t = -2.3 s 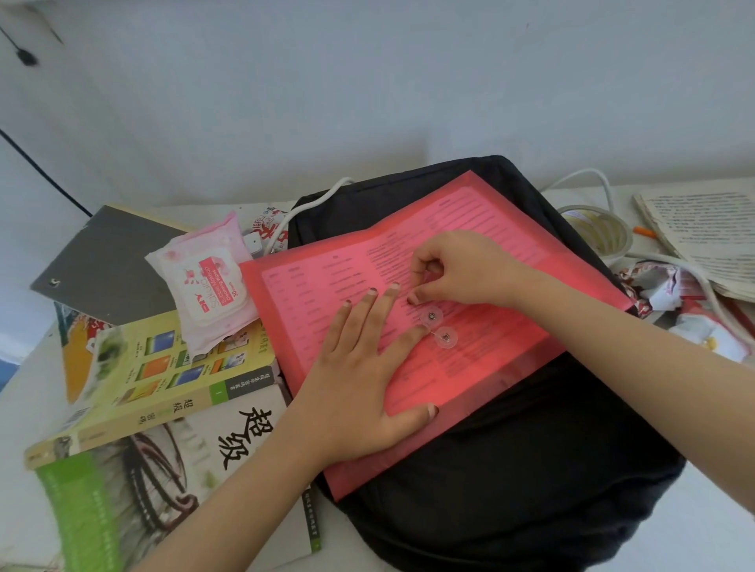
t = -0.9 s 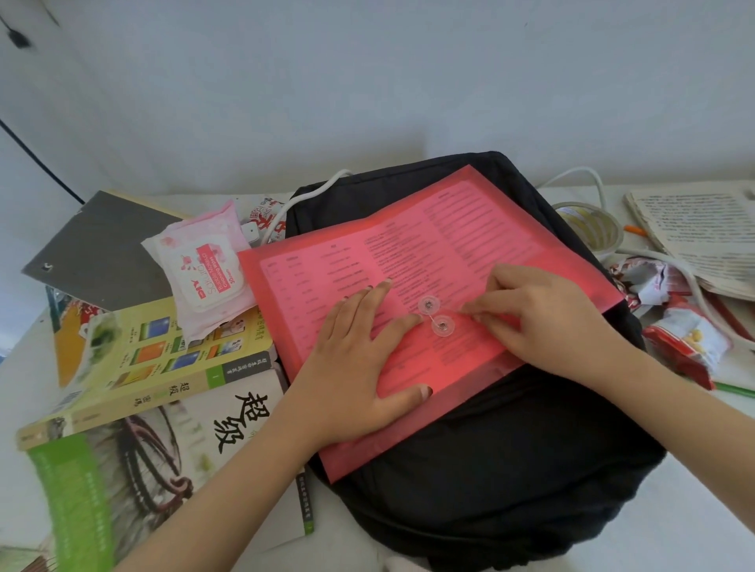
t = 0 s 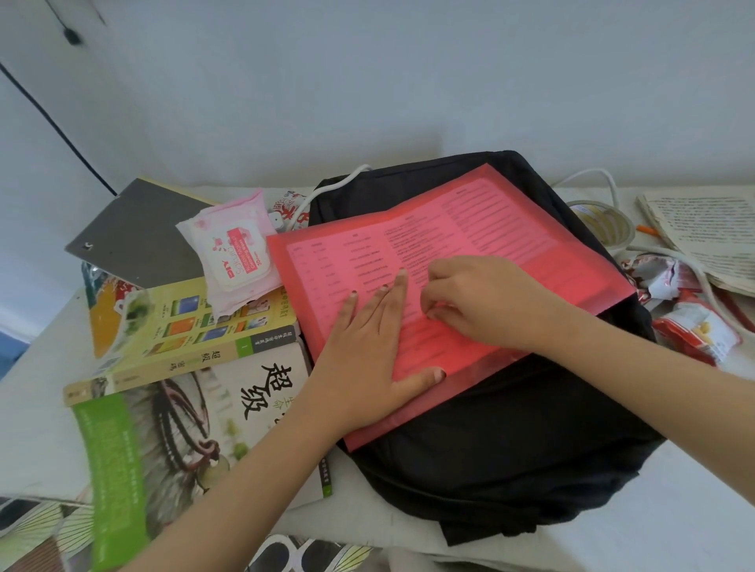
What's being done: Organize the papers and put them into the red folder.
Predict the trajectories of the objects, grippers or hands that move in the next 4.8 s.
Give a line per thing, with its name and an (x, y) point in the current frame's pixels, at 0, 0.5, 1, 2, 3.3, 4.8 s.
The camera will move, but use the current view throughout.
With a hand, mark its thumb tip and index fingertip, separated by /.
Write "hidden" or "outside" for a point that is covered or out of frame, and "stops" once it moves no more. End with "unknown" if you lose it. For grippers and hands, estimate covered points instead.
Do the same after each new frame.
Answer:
red string-tie folder: (442, 291) (443, 292) (443, 291) (444, 291) (442, 291) (491, 323)
left hand: (446, 366)/(400, 264) (447, 367)/(410, 269) (443, 365)/(427, 286) (443, 365)/(414, 283) (441, 364)/(416, 286) (440, 404)/(444, 317)
right hand: (433, 308)/(432, 313) (429, 276)/(430, 272) (488, 312)/(486, 313) (424, 287)/(431, 278) (472, 299)/(473, 304) (618, 311)/(576, 285)

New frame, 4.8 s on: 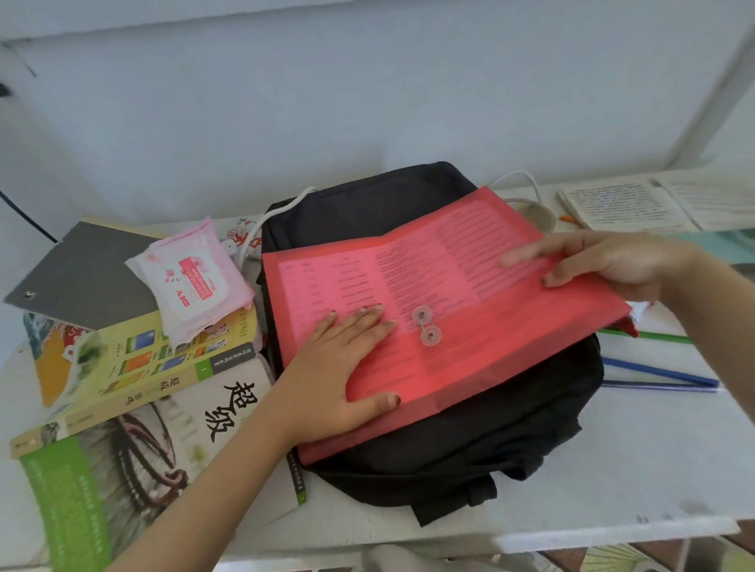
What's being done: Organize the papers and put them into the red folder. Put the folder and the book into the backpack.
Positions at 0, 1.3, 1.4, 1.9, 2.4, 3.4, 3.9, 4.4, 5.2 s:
red string-tie folder: (436, 313) (719, 402) outside outside (708, 441) (671, 413) (685, 459) outside (514, 531)
black backpack: (460, 425) (460, 425) (460, 425) (460, 425) (397, 316) (389, 344) (382, 347) (389, 364) (378, 321)
left hand: (399, 393)/(396, 314) (436, 382)/(420, 322) (439, 391)/(438, 344) (457, 392)/(492, 317) (436, 425)/(442, 352) (412, 365)/(447, 297) (405, 369)/(447, 285) (396, 308)/(461, 280) (395, 274)/(456, 236)
right hand: (542, 287)/(503, 268) (736, 502)/outside outside outside (707, 564)/outside (640, 526)/(728, 506) outside outside outside

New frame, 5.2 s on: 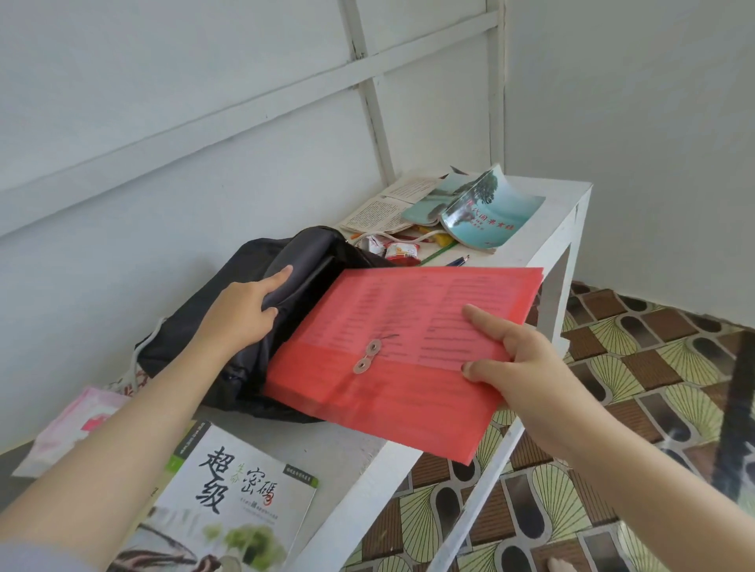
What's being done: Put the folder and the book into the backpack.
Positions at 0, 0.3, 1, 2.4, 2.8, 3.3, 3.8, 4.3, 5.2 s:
red string-tie folder: (407, 348) (367, 346) (308, 334) (281, 361) stops
black backpack: (277, 313) (266, 329) (271, 318) (230, 345) stops
green and white book: (218, 513) (218, 513) (218, 513) (144, 556) (31, 501) outside (113, 408) (121, 411) (306, 245)
yellow pencil: hidden hidden hidden hidden outside outside outside (175, 538) (134, 537)
left hand: (272, 305)/(292, 260) (274, 313)/(296, 268) (273, 318)/(293, 267) (107, 571)/(79, 501) (8, 517)/outside outside (263, 571)/(176, 514) (206, 521)/(185, 468) (309, 386)/(288, 330)
right hand: (463, 368)/(461, 303) (424, 359)/(423, 309) (320, 352)/(335, 307) (196, 420)/(131, 417) (154, 392)/(81, 341) (134, 376)/(67, 345) (206, 366)/(157, 361) (216, 363)/(168, 350) (362, 245)/(358, 209)

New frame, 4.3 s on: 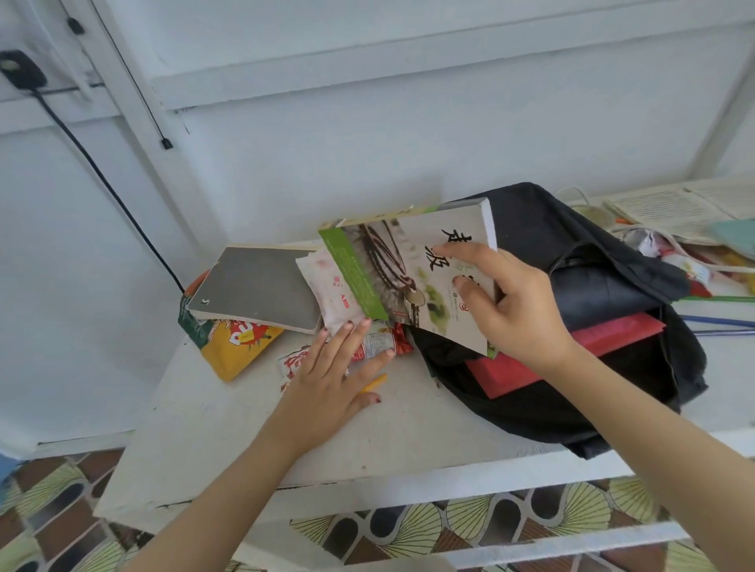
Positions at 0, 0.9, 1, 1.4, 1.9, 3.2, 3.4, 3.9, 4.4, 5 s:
black backpack: (572, 301) (572, 301) (581, 301) (547, 293) (552, 294) (551, 296) (536, 286) (542, 274) (536, 280) (491, 261)
green and white book: (407, 277) (652, 217) (663, 223) (681, 254) (689, 311) (549, 273) (544, 284) (532, 271) (535, 273) hidden
yellow pencil: (368, 387) (336, 394) (332, 394) (318, 397) stops
left hand: (379, 388)/(385, 340) (516, 349)/(525, 285) (519, 353)/(528, 276) (483, 265)/(468, 200) (503, 316)/(524, 272) (502, 235)/(541, 194) (496, 234)/(534, 196) (488, 233)/(530, 198) (483, 240)/(519, 202) (282, 312)/(265, 288)
right hand: (466, 278)/(442, 245) (718, 249)/outside (729, 257)/outside (754, 292)/outside (754, 347)/outside (579, 285)/(608, 264) (550, 327)/(582, 280) (519, 289)/(573, 271) (534, 290)/(563, 288) (369, 285)/(359, 277)

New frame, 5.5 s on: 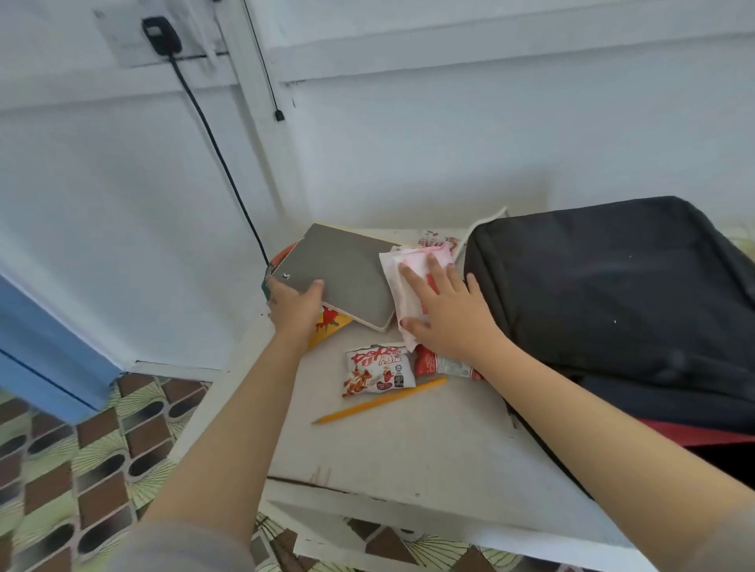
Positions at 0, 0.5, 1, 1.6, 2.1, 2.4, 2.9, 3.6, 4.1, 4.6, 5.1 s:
black backpack: (619, 318) (619, 318) (619, 318) (619, 318) (619, 318) (619, 318) (619, 318) (619, 318) (668, 337) (655, 353) (636, 357)
gray book: (339, 271) (338, 267) (323, 184) (404, 238) (502, 299) (580, 317) (689, 409) outside outside outside outside
left hand: (318, 280)/(278, 271) (308, 278)/(266, 254) (289, 192)/(279, 138) (333, 210)/(341, 169) (459, 253)/(478, 213) (523, 289)/(578, 231) (675, 347)/outside (732, 442)/outside (670, 442)/(705, 358) (649, 315)/(701, 324) (623, 320)/(728, 301)
right hand: (402, 314)/(404, 259) (384, 330)/(384, 275) (392, 344)/(390, 295) (505, 172)/(497, 151) (575, 227)/(572, 168) (715, 283)/(715, 220) outside outside outside outside outside

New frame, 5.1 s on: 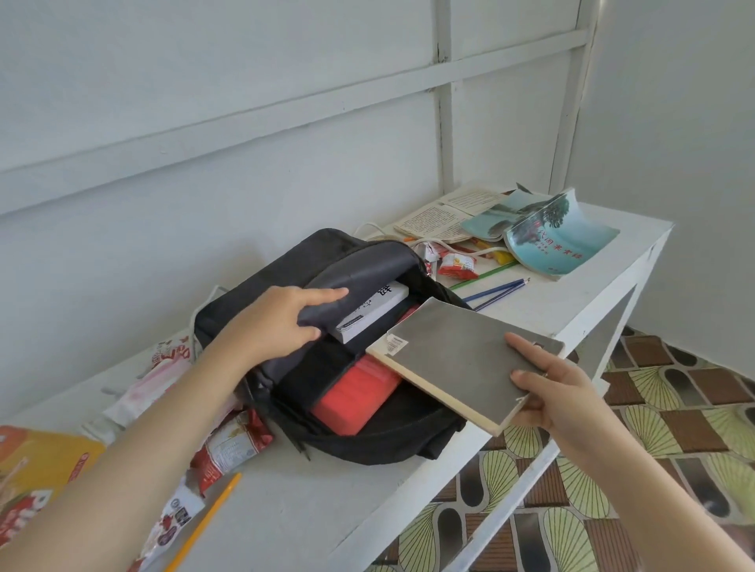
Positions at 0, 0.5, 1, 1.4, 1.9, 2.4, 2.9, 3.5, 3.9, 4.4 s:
black backpack: (330, 348) (320, 358) (331, 347) (335, 345) (337, 340) (319, 331) (323, 350) stops
gray book: (464, 360) (405, 329) (378, 302) (371, 306) (361, 307) hidden hidden hidden hidden hidden
teal book with tree cover: (549, 232) (549, 232) (549, 232) (549, 232) (549, 232) (549, 232) (557, 215) (530, 204) (498, 185) (445, 240)
left hand: (320, 327)/(353, 283) (308, 278)/(347, 245) (307, 284)/(341, 246) (311, 291)/(346, 251) (321, 295)/(353, 252) (420, 285)/(429, 262) (425, 278)/(414, 272) (425, 277)/(421, 264) (420, 252)/(398, 222) (434, 239)/(412, 246)
right hand: (509, 374)/(503, 336) (459, 330)/(445, 297) (390, 318)/(415, 279) (371, 320)/(413, 298) (357, 309)/(396, 289) (468, 292)/(463, 300) (500, 228)/(510, 200) (534, 209)/(529, 206) (543, 184)/(530, 169) (503, 255)/(484, 221)

